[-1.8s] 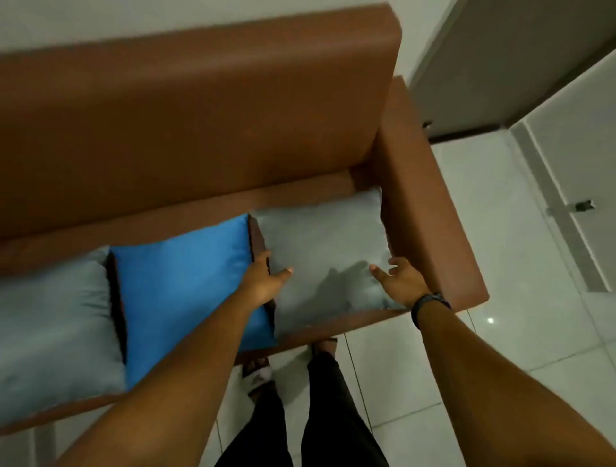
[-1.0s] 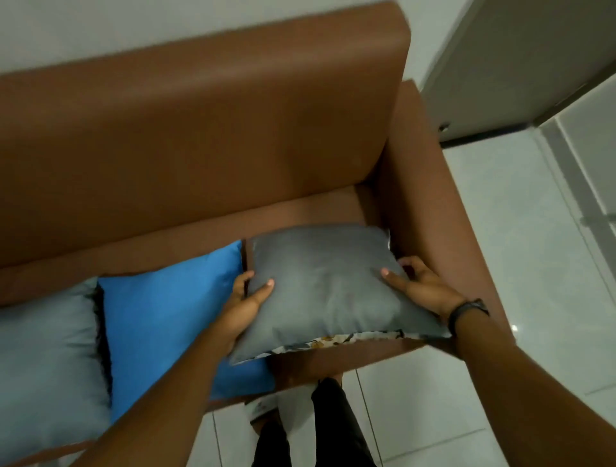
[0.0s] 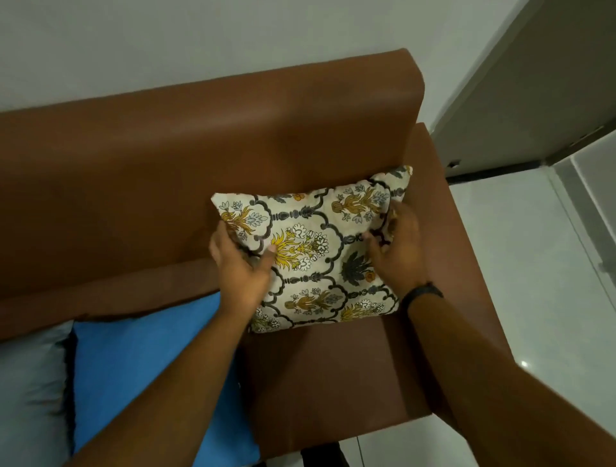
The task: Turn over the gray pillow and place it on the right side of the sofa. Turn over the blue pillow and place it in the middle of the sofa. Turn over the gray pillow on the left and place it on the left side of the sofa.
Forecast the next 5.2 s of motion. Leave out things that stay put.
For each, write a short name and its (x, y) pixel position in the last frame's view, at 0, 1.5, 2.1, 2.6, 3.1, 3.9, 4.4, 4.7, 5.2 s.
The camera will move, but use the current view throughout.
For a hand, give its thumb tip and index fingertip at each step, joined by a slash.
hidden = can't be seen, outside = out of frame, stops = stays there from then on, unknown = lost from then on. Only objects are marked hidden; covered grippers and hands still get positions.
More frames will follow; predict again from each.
blue pillow with fan pattern: (144, 380) (161, 392) (96, 375) (96, 301) (120, 274) (129, 273) (140, 267) stops
gray and cream floral pillow: (31, 400) (31, 400) (31, 400) (31, 400) (31, 400) (31, 400) (33, 408) (37, 404) outside
left hand: (274, 247)/(226, 220) (108, 414)/(87, 407) (0, 388)/(26, 390) outside (4, 258)/(34, 261) (79, 320)/(19, 276) outside outside outside
right hand: (365, 233)/(388, 204) (241, 427)/(252, 395) (164, 358)/(185, 353) (162, 228)/(166, 248) (113, 239)/(182, 219) (129, 322)/(154, 248) (44, 415)/(66, 394) outside/(30, 416) outside

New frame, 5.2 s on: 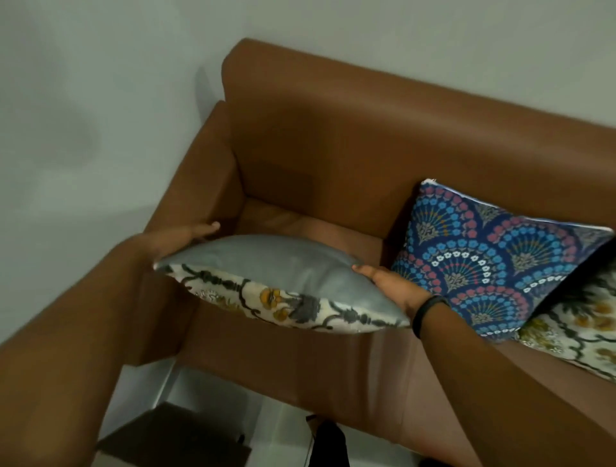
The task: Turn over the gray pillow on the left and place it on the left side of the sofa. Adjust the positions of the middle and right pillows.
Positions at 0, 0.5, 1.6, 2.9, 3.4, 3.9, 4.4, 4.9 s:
blue pillow with fan pattern: (489, 265) (489, 265) (489, 265) (489, 265) (473, 258) (471, 258) (473, 229) (482, 235)
gray and cream floral pillow: (281, 284) (307, 211) (320, 208) (260, 191) (241, 200) stops
left hand: (223, 225)/(214, 241) (242, 134)/(259, 157) (292, 239)/(270, 173) (254, 238)/(189, 225) (402, 261)/(384, 220) (448, 284)/(429, 224) (445, 278)/(394, 239) (464, 284)/(415, 251)
right hand: (354, 266)/(352, 275) (399, 185)/(367, 204) (325, 243)/(373, 199) (288, 205)/(290, 139) (478, 267)/(506, 267) (508, 278)/(542, 265) (496, 242)/(551, 197) (553, 250)/(583, 231)

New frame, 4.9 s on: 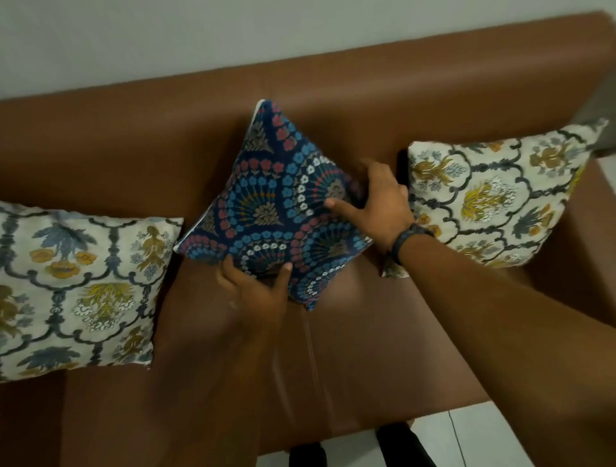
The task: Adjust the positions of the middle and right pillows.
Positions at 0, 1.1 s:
gray and cream floral pillow: (491, 200) (492, 175)
blue pillow with fan pattern: (279, 210) (348, 215)
left hand: (292, 264)/(234, 255) (493, 237)/(425, 196)
right hand: (327, 199)/(361, 162) (549, 172)/(589, 126)

